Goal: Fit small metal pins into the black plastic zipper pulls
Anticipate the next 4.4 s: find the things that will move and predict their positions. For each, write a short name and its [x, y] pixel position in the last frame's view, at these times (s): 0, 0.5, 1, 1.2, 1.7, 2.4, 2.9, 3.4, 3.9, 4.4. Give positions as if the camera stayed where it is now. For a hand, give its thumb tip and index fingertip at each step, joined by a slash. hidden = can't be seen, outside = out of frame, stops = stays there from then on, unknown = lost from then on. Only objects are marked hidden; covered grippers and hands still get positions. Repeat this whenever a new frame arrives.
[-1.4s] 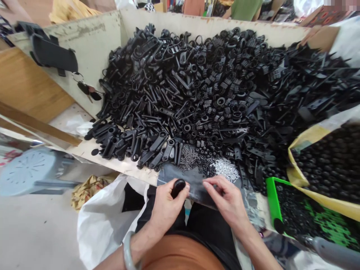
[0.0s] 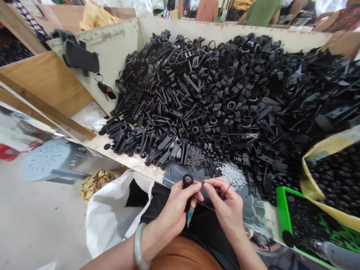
black plastic zipper pull: [187, 191] [189, 191] [188, 194] [188, 194] [187, 195] [189, 197] [190, 202] [190, 199] [194, 205] [195, 204]
small metal pin: [202, 184] [202, 190] [201, 186] [202, 187] [202, 187] [204, 190] [203, 193] [203, 196] [203, 199] [206, 201]
left hand: [203, 182]/[199, 189] [204, 187]/[199, 193] [202, 183]/[197, 192] [204, 186]/[198, 193] [203, 186]/[199, 193] [206, 191]/[198, 192] [204, 195]/[200, 198] [205, 193]/[199, 194] [204, 221]/[204, 202] [205, 212]/[203, 201]
right hand: [206, 185]/[205, 185] [205, 192]/[202, 191] [204, 190]/[202, 187] [206, 190]/[203, 189] [206, 189]/[202, 189] [206, 195]/[203, 189] [206, 198]/[203, 196] [206, 196]/[203, 193] [208, 199]/[205, 196] [205, 201]/[202, 199]

